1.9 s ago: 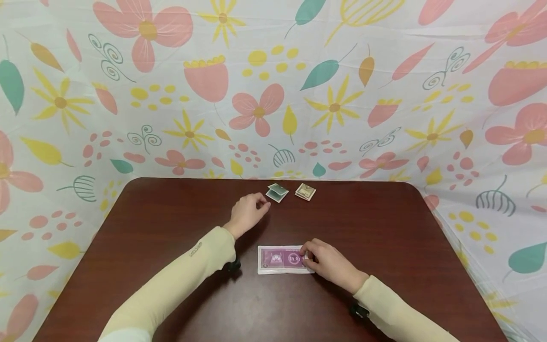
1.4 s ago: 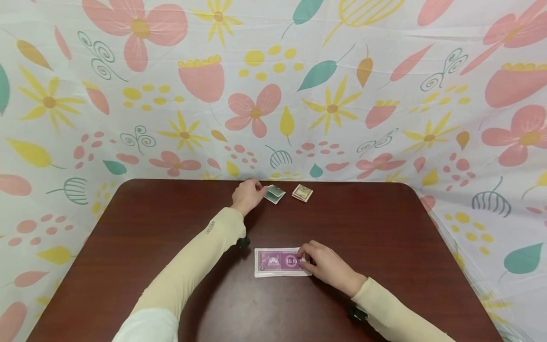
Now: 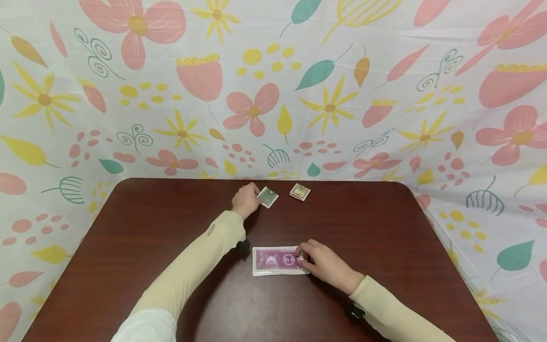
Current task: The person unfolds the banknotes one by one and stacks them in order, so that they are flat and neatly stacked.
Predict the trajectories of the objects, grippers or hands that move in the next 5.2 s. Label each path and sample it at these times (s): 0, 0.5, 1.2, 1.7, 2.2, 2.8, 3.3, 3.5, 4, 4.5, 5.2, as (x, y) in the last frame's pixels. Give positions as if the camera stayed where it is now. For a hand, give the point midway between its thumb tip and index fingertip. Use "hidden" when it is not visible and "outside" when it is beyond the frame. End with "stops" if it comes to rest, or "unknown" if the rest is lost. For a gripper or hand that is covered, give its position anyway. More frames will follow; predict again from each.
green banknote: (268, 197) (265, 196) (273, 217) (277, 233) (279, 250) (279, 256) (281, 251) (281, 247) stops
left hand: (269, 196) (266, 196) (273, 213) (277, 229) (280, 241) (280, 246) (280, 243) (280, 246) (281, 246) (280, 245) (276, 245)
right hand: (306, 259) (306, 261) (306, 261) (307, 261) (300, 243) (295, 245) (298, 242) (299, 238) (298, 240) (297, 238) (307, 236)

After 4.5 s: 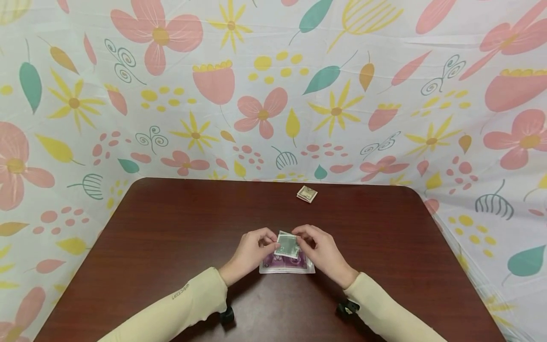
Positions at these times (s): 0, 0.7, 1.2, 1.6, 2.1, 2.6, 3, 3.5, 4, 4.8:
green banknote: (288, 245) (289, 243) (287, 241) (285, 242) (285, 252) (284, 257) stops
left hand: (287, 243) (283, 243) (275, 242) (273, 242) (275, 253) (274, 257) stops
right hand: (303, 237) (313, 235) (317, 235) (314, 243) (313, 251) (312, 255) (312, 255) (312, 255) (320, 222) (321, 192)

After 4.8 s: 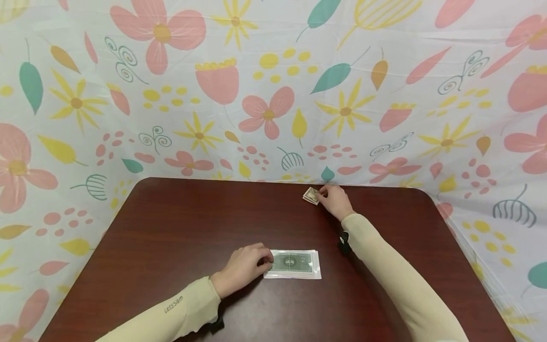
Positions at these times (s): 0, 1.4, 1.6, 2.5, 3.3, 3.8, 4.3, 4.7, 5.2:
tan banknote: (312, 196) (318, 205) (317, 211) (310, 229) (291, 243) (291, 243) (292, 243) (292, 249) (291, 249)
left hand: (280, 264) (282, 265) (281, 265) (281, 265) (288, 244) (289, 245) (291, 245) (291, 248) (283, 249)
right hand: (328, 194) (335, 203) (335, 208) (328, 227) (310, 242) (308, 244) (309, 240) (308, 238) (317, 244)

